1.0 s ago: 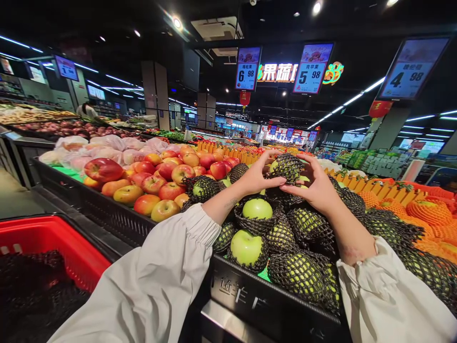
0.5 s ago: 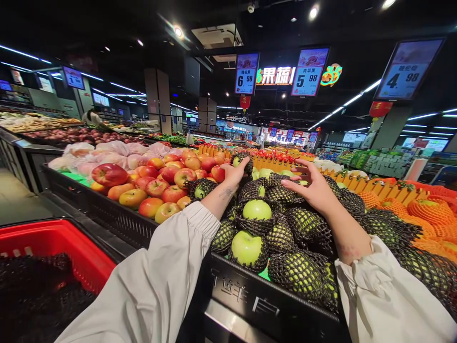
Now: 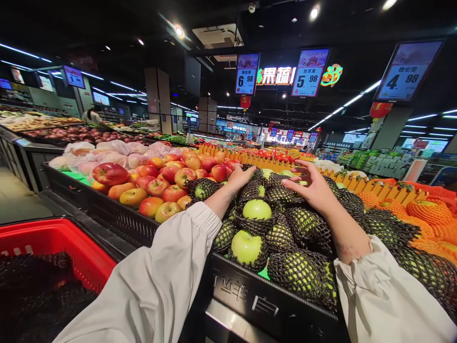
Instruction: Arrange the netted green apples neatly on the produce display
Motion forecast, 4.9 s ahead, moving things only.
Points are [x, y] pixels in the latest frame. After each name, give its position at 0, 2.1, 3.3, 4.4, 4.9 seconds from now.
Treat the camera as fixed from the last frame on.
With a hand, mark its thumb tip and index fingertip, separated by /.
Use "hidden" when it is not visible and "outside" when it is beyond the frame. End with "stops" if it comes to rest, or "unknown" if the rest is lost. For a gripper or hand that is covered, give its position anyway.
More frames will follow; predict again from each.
green apple in black net: [247, 171] [223, 152] hidden [255, 166] [257, 167]
black foam net sleeve: hidden hidden [339, 169] [326, 169] [326, 169]
left hand: [255, 165]/[242, 168] [227, 148]/[235, 143] unknown
right hand: [282, 182]/[294, 162] [287, 177]/[292, 163] [339, 170]/[337, 171] [328, 172]/[334, 175] [321, 176]/[331, 176]

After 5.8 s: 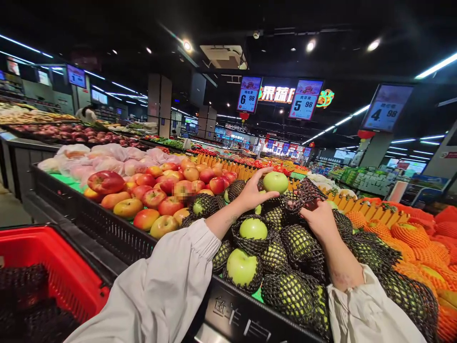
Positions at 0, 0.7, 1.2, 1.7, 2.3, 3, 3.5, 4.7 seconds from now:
green apple: [276, 182] [284, 204] [298, 207] [303, 202] [295, 199] [283, 187] [277, 186] [240, 162]
black foam net sleeve: [303, 195] [298, 203] [300, 202] [305, 196] [297, 195] [277, 186] [273, 186] [242, 160]
left hand: [279, 194]/[274, 170] [287, 205]/[289, 196] [290, 203]/[283, 204] [289, 212]/[286, 199] [288, 217]/[287, 184] [287, 200]/[276, 173] [286, 199]/[272, 174] [253, 170]/[235, 156]
right hand: [295, 207]/[297, 200] [280, 217]/[283, 201] [285, 212]/[288, 203] [300, 195]/[304, 200] [290, 200]/[297, 192] [284, 209]/[303, 178] [280, 211]/[287, 209] [288, 203]/[290, 195]

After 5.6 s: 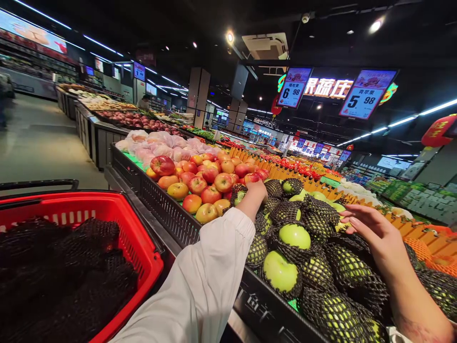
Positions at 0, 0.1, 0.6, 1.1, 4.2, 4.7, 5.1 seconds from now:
left hand: [265, 204]/[265, 190] [266, 202]/[266, 189] [299, 219]/[293, 210] [296, 188]/[287, 195] unknown

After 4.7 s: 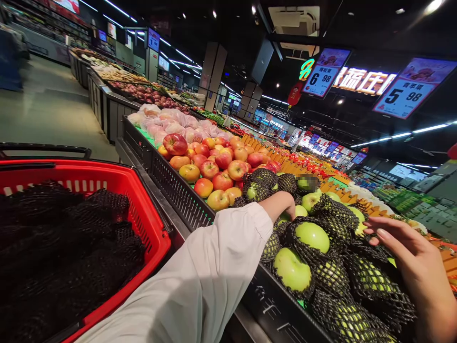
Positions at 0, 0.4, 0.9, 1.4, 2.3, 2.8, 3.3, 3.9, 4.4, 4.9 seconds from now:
green apple: hidden hidden [304, 186] [367, 230] [394, 228] [392, 228] [383, 229] [408, 233] [372, 230] [372, 231]
black foam net sleeve: hidden hidden hidden hidden hidden hidden [231, 125] [351, 198] [355, 199] [349, 195]
right hand: [373, 232]/[370, 221] [372, 231]/[369, 221] [373, 230]/[369, 221] [347, 239]/[360, 206] [379, 224]/[403, 226] [379, 224]/[397, 224] [396, 220]/[378, 224] [425, 222]/[410, 230] [356, 231]/[368, 219] unknown

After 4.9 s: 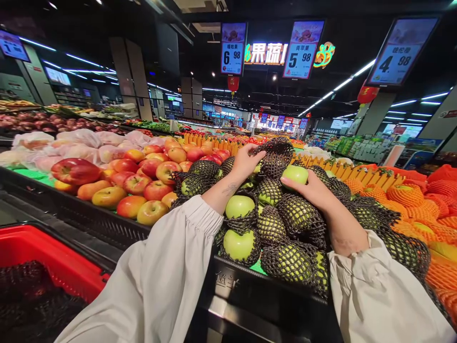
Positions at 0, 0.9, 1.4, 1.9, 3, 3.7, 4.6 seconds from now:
green apple: [295, 178] [296, 180] [296, 180] [296, 180] [297, 178] [292, 177] [302, 165]
black foam net sleeve: [275, 155] [283, 157] [276, 154] [270, 151] [269, 154] [285, 133] [300, 145]
green apple half wrapped in black net: [240, 210] [240, 210] [278, 164] [361, 185] [364, 192] stops
left hand: [264, 152]/[261, 151] [276, 156]/[272, 153] unknown

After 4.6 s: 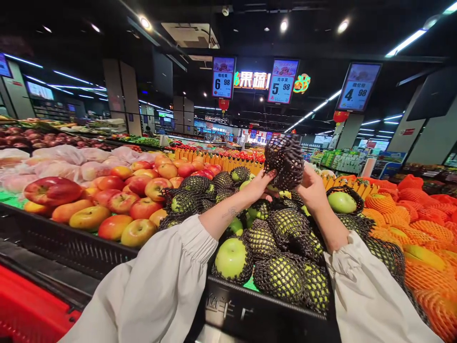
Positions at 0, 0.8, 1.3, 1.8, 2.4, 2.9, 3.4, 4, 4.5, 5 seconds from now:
green apple: [287, 179] [289, 182] [283, 183] [286, 185] [287, 188] [283, 188] [211, 143] [218, 182] hidden hidden
black foam net sleeve: [284, 161] [296, 178] [286, 181] [286, 183] [284, 186] [282, 188] [211, 142] [217, 179] hidden hidden
left hand: [278, 170]/[275, 176] [282, 170]/[279, 177] [278, 170]/[272, 175] [272, 172]/[268, 175] [269, 181]/[267, 176] [279, 205]/[292, 170] [219, 155]/[199, 137] [221, 206]/[236, 189] [264, 199]/[262, 192] [276, 207]/[254, 185]
right hand: [283, 184]/[289, 174] [296, 174]/[293, 176] [283, 177]/[276, 176] [305, 165]/[286, 173] [291, 170]/[280, 172] [289, 170]/[278, 174] [312, 161]/[290, 171] [312, 160]/[289, 171] [306, 163]/[289, 172] [272, 209]/[275, 205]

